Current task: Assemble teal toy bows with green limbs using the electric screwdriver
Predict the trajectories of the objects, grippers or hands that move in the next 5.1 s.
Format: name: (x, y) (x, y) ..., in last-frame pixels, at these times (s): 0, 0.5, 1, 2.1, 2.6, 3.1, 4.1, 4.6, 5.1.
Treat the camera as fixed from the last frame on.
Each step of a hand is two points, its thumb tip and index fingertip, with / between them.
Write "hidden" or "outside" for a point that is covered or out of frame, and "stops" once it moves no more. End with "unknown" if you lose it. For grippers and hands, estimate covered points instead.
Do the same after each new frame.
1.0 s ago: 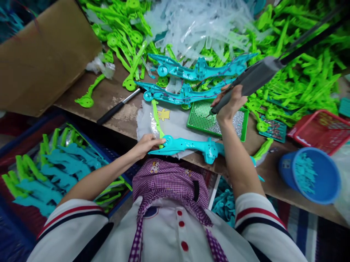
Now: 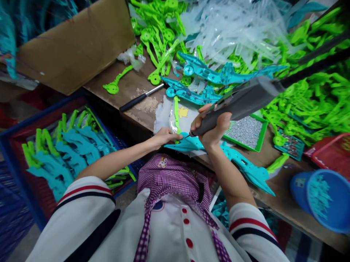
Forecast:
grey electric screwdriver: (241, 103) (217, 111) hidden (300, 94) (289, 97) (331, 114) (208, 120) (317, 96) (288, 97)
left hand: (184, 137)/(177, 140) (185, 137)/(173, 140) (184, 135)/(176, 138) (174, 141)/(172, 138) (173, 138)/(171, 136) (174, 138)/(172, 136) (175, 138)/(173, 138) (174, 140)/(173, 136) (171, 138)/(171, 136)
right hand: (229, 112)/(193, 103) (197, 119)/(186, 123) unknown

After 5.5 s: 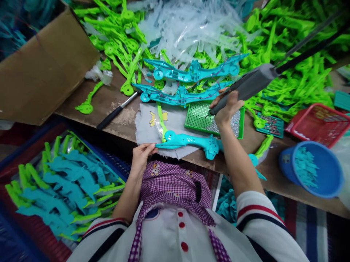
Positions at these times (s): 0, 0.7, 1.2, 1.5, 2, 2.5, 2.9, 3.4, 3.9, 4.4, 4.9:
grey electric screwdriver: (247, 87) (277, 84) (224, 113) (232, 100) (243, 81) (238, 82) (265, 78) (224, 114) (239, 96) (252, 81) (261, 80)
teal toy bow with green limbs: (211, 146) (211, 146) (215, 147) (214, 146) (206, 147) (205, 146) (205, 145) (203, 148) (204, 149) stops
left hand: (156, 144)/(155, 145) (181, 145)/(180, 129) (182, 147)/(182, 137) (184, 147)/(182, 137) (182, 147)/(181, 135) (188, 144)/(186, 138) stops
right hand: (236, 90)/(218, 93) (264, 94)/(239, 91) (210, 128)/(191, 120) unknown

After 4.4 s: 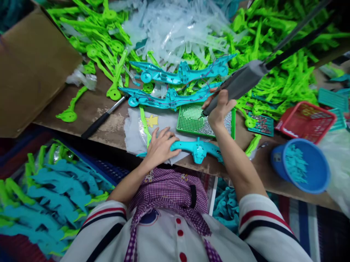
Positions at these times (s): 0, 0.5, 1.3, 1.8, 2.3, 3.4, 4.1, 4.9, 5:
grey electric screwdriver: (240, 84) (248, 83) (309, 151) (303, 146) (261, 138) (222, 107) (233, 103) (182, 95) (183, 92)
left hand: (179, 150)/(179, 142) (180, 150)/(179, 142) (183, 149)/(183, 144) (183, 149)/(181, 143) (182, 149)/(181, 143) (187, 151)/(187, 140) (202, 200)/(198, 170) (224, 112)/(205, 88) (224, 112)/(206, 89)
right hand: (225, 89)/(210, 93) (232, 88)/(218, 87) (286, 161)/(247, 136) (272, 150)/(238, 132) (247, 144)/(228, 135) (226, 121)/(221, 111) (242, 124)/(224, 115) (297, 150)/(296, 155) (284, 153)/(284, 153)

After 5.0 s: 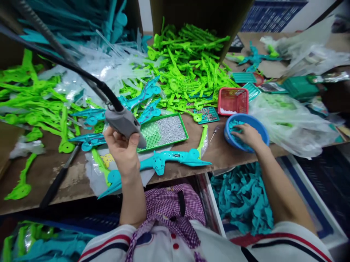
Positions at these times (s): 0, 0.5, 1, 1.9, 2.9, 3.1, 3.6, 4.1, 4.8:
grey electric screwdriver: (125, 124) (138, 116) (126, 106) (95, 82) (95, 82) (131, 96) (162, 100) (161, 103) (197, 128)
small teal plastic piece: hidden (240, 126) (174, 153) (171, 154) hidden hidden hidden hidden hidden
left hand: (139, 135)/(119, 124) (151, 127)/(132, 113) (139, 130)/(119, 111) (148, 167)/(148, 161) stops
right hand: (232, 130)/(234, 129) (233, 126)/(236, 127) (177, 152)/(175, 153) (172, 158)/(174, 160) (155, 134)/(159, 113) (116, 123)/(122, 107) (135, 114)/(136, 114) (134, 117)/(136, 117) (175, 141)/(166, 136)

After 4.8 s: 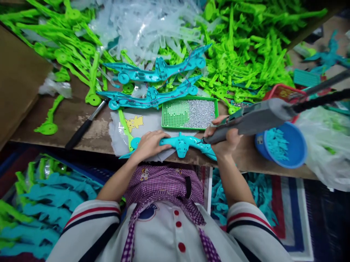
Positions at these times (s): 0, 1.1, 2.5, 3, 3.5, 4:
grey electric screwdriver: (252, 120) (245, 122) (211, 77) (254, 66) (268, 135) (260, 143)
right hand: (235, 126)/(208, 118) (228, 130)/(214, 123) (198, 82)/(190, 87) (231, 84)/(213, 84) (251, 143)/(230, 135) (240, 148)/(227, 140)

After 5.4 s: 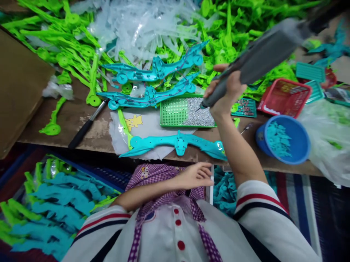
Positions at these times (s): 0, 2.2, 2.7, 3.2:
grey electric screwdriver: (257, 60) (212, 71) (224, 67) (323, 164)
right hand: (234, 73)/(215, 73) (199, 75)/(191, 83) (210, 70)/(197, 76) (302, 165)/(262, 147)

